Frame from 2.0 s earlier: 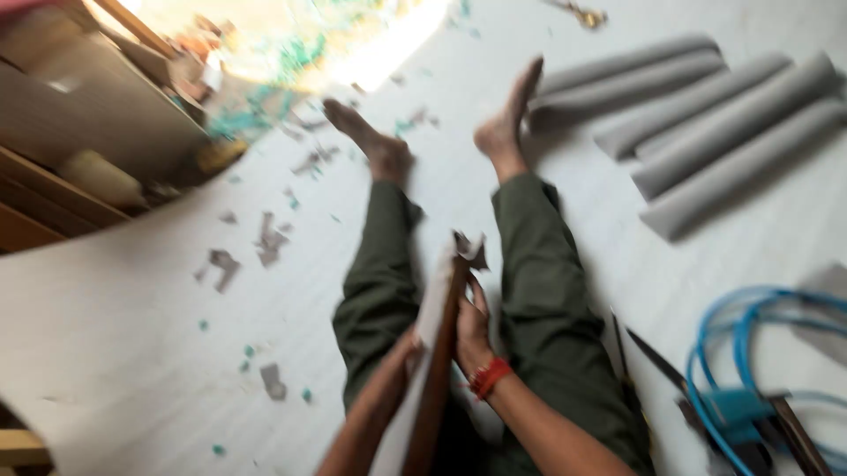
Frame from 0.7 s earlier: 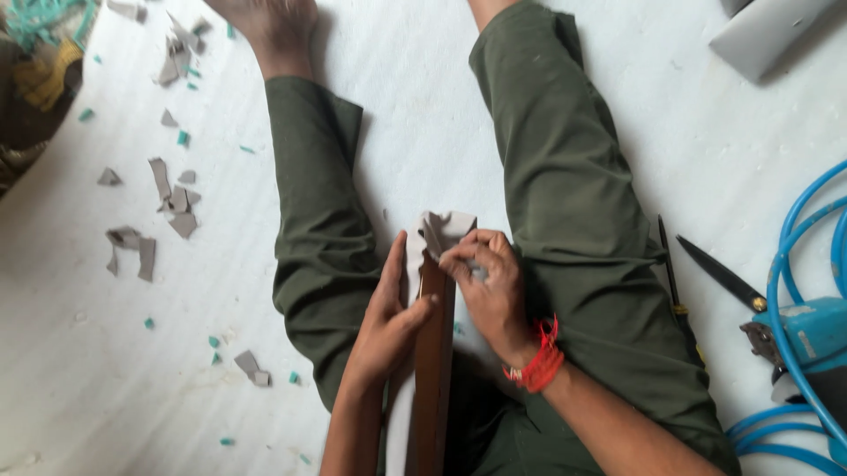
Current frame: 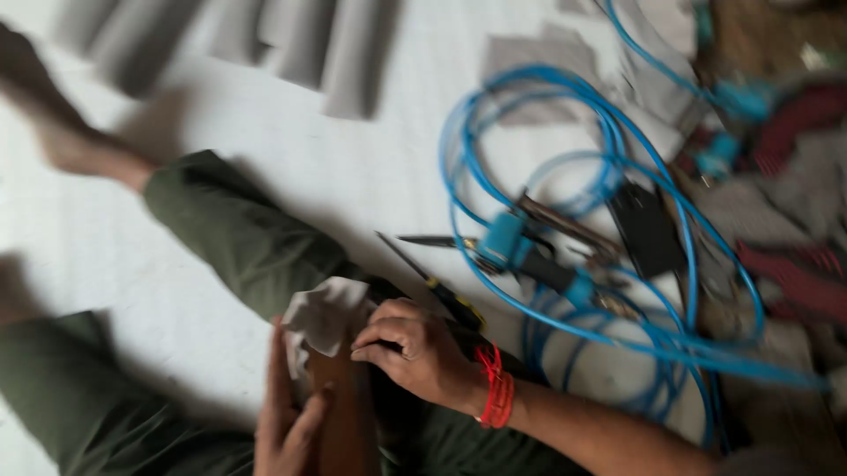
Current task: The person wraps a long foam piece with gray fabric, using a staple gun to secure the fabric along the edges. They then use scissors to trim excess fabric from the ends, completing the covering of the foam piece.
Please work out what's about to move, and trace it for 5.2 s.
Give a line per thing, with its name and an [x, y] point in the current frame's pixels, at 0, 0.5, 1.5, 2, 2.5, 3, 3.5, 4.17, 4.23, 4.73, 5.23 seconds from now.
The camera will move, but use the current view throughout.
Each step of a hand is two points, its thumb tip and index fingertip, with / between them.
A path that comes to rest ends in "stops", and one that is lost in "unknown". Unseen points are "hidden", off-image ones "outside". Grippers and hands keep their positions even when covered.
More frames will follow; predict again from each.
long wood-backed foam piece wrapped in gray fabric: [339, 420] [340, 445] [319, 431] [314, 459] outside outside outside outside outside outside outside
teal pneumatic staple gun: [536, 258] [536, 258] [536, 258] [536, 258] [536, 258] [534, 242] [546, 188] [531, 180] stops
black tailor's scissors with brass pivot: [457, 243] [457, 243] [457, 243] [457, 243] [457, 243] [457, 243] [457, 243] [484, 246] [504, 250] [588, 297] [499, 356]
coiled blue air hose: [596, 231] [596, 231] [596, 231] [596, 231] [596, 231] [615, 322] [603, 307] [457, 283] stops
left hand: [329, 391]/[285, 319] [328, 390]/[283, 319] [297, 399]/[253, 338] [291, 413]/[236, 356] [294, 443]/[233, 379] [294, 449]/[232, 381] [299, 439]/[239, 370] [278, 450]/[225, 379] [276, 450]/[219, 379] [258, 400]/[203, 335] [254, 382]/[248, 361]
right hand: [356, 356]/[365, 344] [336, 361]/[344, 299] [429, 257]/[430, 244] [453, 318]/[457, 297] [493, 301]/[497, 287] [525, 279]/[535, 251] [525, 194]/[550, 180] [545, 273]/[534, 257] [560, 278]/[549, 263] [618, 389]/[607, 362] unknown

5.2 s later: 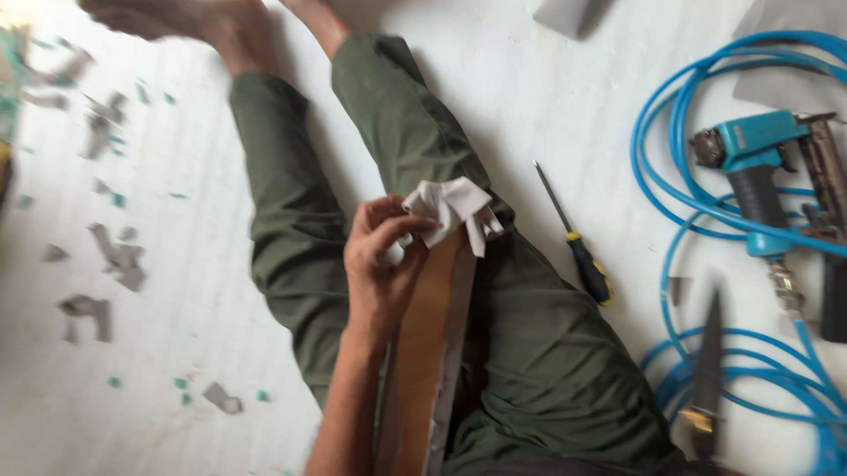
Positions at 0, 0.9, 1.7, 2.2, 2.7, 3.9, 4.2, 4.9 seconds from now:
black tailor's scissors with brass pivot: [648, 335] [454, 352] [445, 345] [444, 343] [445, 340] [433, 324] [434, 326] [443, 323]
left hand: [422, 245]/[430, 223] [422, 243]/[426, 232] [425, 245]/[427, 237] [423, 248]/[429, 241] [425, 246]/[430, 240] [420, 249]/[421, 244] stops

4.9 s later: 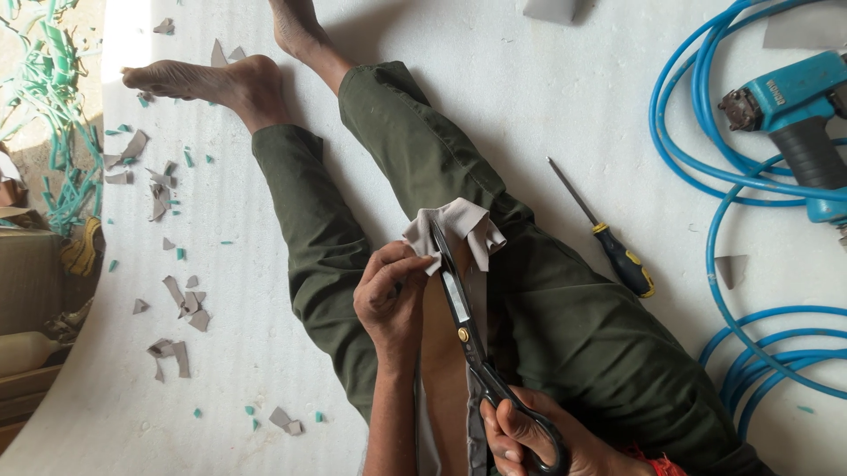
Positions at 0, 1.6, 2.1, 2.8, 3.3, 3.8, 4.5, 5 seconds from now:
long wood-backed foam piece wrapped in gray fabric: [449, 366] [445, 358] [430, 327] [410, 283] [419, 298] [426, 299] [426, 301] [413, 316]
black tailor's scissors with brass pivot: [464, 335] [498, 324] [578, 371] [717, 452] outside [684, 455] [638, 440] [679, 430]
left hand: [432, 265]/[430, 258] [411, 286]/[420, 244] [392, 315]/[418, 260] [443, 327]/[431, 294] [510, 400]/[503, 377] [504, 407]/[508, 416] [514, 418]/[517, 426] [420, 425]/[419, 400]
right hand: [506, 400]/[494, 421] [503, 400]/[508, 402] unknown

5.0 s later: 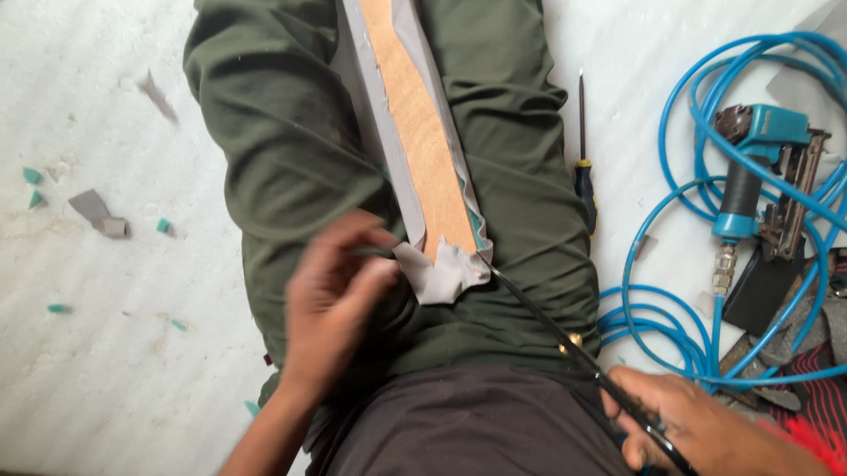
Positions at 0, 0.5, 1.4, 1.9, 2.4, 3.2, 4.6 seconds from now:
long wood-backed foam piece wrapped in gray fabric: [417, 119] [411, 125] [315, 302] outside [57, 363] [54, 394] [6, 430]
black tailor's scissors with brass pivot: [570, 346] [584, 311] [546, 329] [405, 262] [344, 265] [287, 264] [276, 251]
small gray fabric scrap: [156, 95] [133, 77] stops
left hand: [363, 253]/[368, 227] [417, 213]/[371, 165] [265, 321]/[309, 260] outside [97, 395]/[48, 394] [101, 366]/[59, 406] [66, 399]/[19, 428]
right hand: [614, 452]/[616, 419] [642, 413]/[630, 392] [558, 367]/[571, 330] [481, 311]/[487, 249] [420, 306]/[418, 240] [372, 252]/[358, 233] [357, 249]/[353, 197]

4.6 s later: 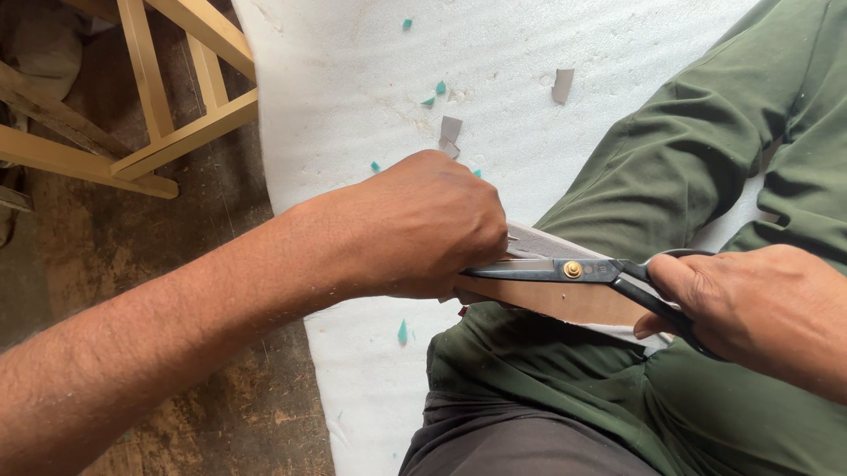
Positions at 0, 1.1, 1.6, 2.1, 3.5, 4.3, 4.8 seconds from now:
long wood-backed foam piece wrapped in gray fabric: [559, 291] [586, 290] [607, 304] [630, 320] [612, 285] stops
black tailor's scissors with brass pivot: [573, 270] [554, 357] hidden hidden [535, 343] [530, 329] [525, 323]
left hand: [465, 263]/[440, 258] [481, 254]/[510, 208] unknown
right hand: [648, 327]/[677, 290] [615, 462]/[605, 443] unknown

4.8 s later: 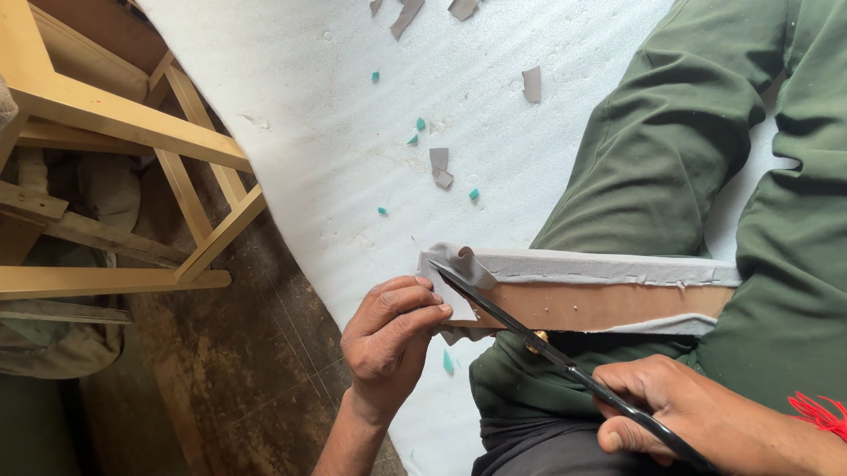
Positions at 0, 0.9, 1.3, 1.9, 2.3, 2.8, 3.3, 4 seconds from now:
black tailor's scissors with brass pivot: [537, 342] [584, 361] [567, 350] [554, 334] [559, 324] [566, 318] [569, 302] [570, 295]
left hand: [450, 316]/[447, 309] [477, 273]/[489, 275] [459, 267]/[465, 265] [478, 263]/[471, 268] [490, 235]/[475, 246] [473, 258]/[467, 261] [477, 243]/[466, 252] [471, 244]/[467, 248]
right hand: [596, 440]/[641, 427] [625, 472]/[674, 436] [606, 459]/[664, 415] [589, 438]/[643, 407] [595, 408]/[646, 383] [604, 403]/[656, 377] [620, 390]/[665, 351] [627, 379]/[666, 343]

